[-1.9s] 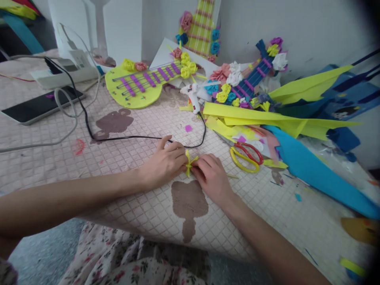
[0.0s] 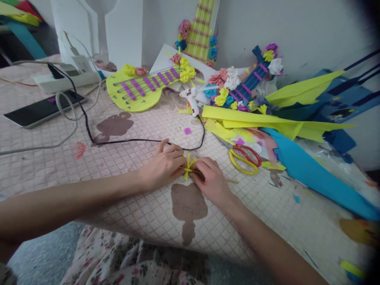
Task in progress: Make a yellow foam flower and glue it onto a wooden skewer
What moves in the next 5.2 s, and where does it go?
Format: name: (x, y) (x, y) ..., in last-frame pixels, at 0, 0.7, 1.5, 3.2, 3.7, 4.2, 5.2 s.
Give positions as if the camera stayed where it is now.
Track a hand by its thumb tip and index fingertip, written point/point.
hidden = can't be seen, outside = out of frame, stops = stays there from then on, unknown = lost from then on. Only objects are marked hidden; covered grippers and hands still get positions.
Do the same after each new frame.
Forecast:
yellow foam flower: (188, 169) (188, 164) (172, 162) stops
white hot glue gun: (191, 97) (191, 97) (189, 95) (210, 154) (202, 156) (192, 157) (190, 157)
wooden skewer: (213, 176) (232, 169) (225, 161) stops
left hand: (184, 167)/(183, 170) (182, 162)/(182, 166) (166, 159)/(167, 163) (163, 155)/(166, 163) (163, 158)/(166, 165) stops
right hand: (192, 172)/(193, 174) (225, 161)/(224, 158) (191, 107)/(195, 104) (216, 180)/(215, 179) unknown

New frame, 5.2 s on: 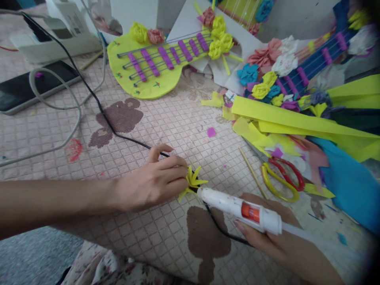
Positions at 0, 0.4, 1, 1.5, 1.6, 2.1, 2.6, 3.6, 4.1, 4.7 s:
white hot glue gun: (240, 210) (240, 209) (245, 210) (250, 207) (250, 206) (250, 200) (244, 197) (249, 127) (212, 87) (214, 91)
right hand: (238, 214)/(253, 229) (240, 215)/(251, 229) (243, 216)/(250, 224) (246, 218)/(248, 223) (246, 216)/(249, 225) (246, 214)/(247, 219) (243, 212)/(242, 216) (245, 139)/(245, 144) (207, 97)/(209, 96) (238, 166)/(233, 157)

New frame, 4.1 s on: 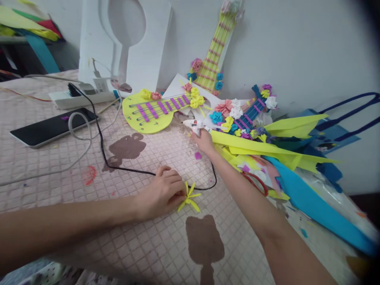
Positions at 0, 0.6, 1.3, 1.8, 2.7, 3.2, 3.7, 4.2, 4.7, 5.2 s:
yellow foam flower: (189, 199) (189, 199) (193, 200) (191, 199) (197, 205) (201, 202) (195, 205) (196, 205) (199, 206) (198, 209)
wooden skewer: (231, 184) (231, 184) (231, 184) (231, 184) (239, 194) (235, 192) (216, 211) (213, 208) (214, 207) (218, 213)
left hand: (183, 194)/(182, 199) (184, 194)/(185, 198) (191, 192)/(191, 194) (188, 206)/(183, 199) (192, 194)/(193, 197) (196, 193)/(192, 191) (187, 198)/(184, 200) (185, 201)/(182, 201) (192, 197)/(195, 198) (196, 210)/(202, 207)
right hand: (192, 132)/(194, 131) (218, 177)/(214, 172) (203, 203)/(202, 204) (202, 204)/(203, 206) (235, 187)/(235, 188) (231, 192)/(229, 192) (214, 212)/(214, 214) (208, 212)/(207, 211) (208, 209)/(207, 209) (207, 218)/(207, 209)

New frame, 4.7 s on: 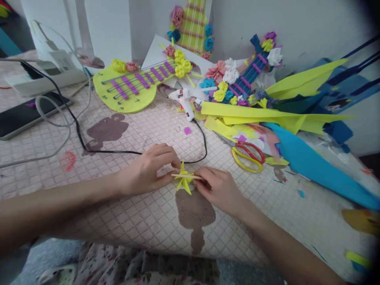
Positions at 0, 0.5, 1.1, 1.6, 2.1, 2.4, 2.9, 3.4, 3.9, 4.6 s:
wooden skewer: (202, 178) (204, 182) (201, 190) (201, 191) (203, 189) (203, 189) (203, 187) stops
left hand: (176, 171)/(179, 171) (182, 182)/(187, 179) (178, 179)/(186, 181) (180, 179)/(180, 182) (172, 183)/(181, 185) (183, 194)/(189, 189) (185, 184)/(183, 185) (187, 185)/(181, 183) (186, 184)/(183, 182) (182, 180)/(185, 182)
right hand: (197, 181)/(196, 181) (194, 189)/(195, 180) (197, 194)/(196, 192) (195, 194)/(190, 192) (195, 192)/(190, 190) (194, 192)/(190, 189) (192, 191)/(187, 188) (188, 188)/(188, 186) (188, 187)/(189, 189) (191, 186)/(190, 186)

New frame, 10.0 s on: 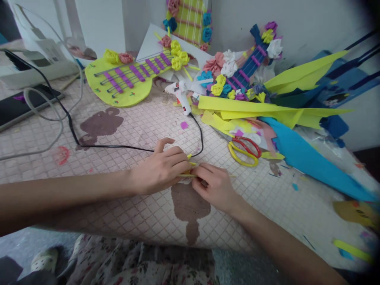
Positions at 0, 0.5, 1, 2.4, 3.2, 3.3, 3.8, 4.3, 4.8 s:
yellow foam flower: (191, 163) (188, 163) (185, 164) (181, 164) (181, 164) (180, 164) (179, 162) (178, 160) (178, 159)
wooden skewer: (203, 176) (200, 177) (198, 176) (197, 173) (196, 173) (196, 173) (197, 171) (196, 169) (192, 175)
left hand: (187, 171)/(187, 172) (181, 172)/(184, 174) (179, 171)/(183, 172) (177, 172)/(179, 171) (177, 170)/(179, 171) (178, 170)/(178, 171) (173, 169)/(177, 170) stops
right hand: (195, 176)/(192, 180) (191, 177)/(188, 181) (188, 177)/(187, 177) (187, 173)/(183, 174) stops

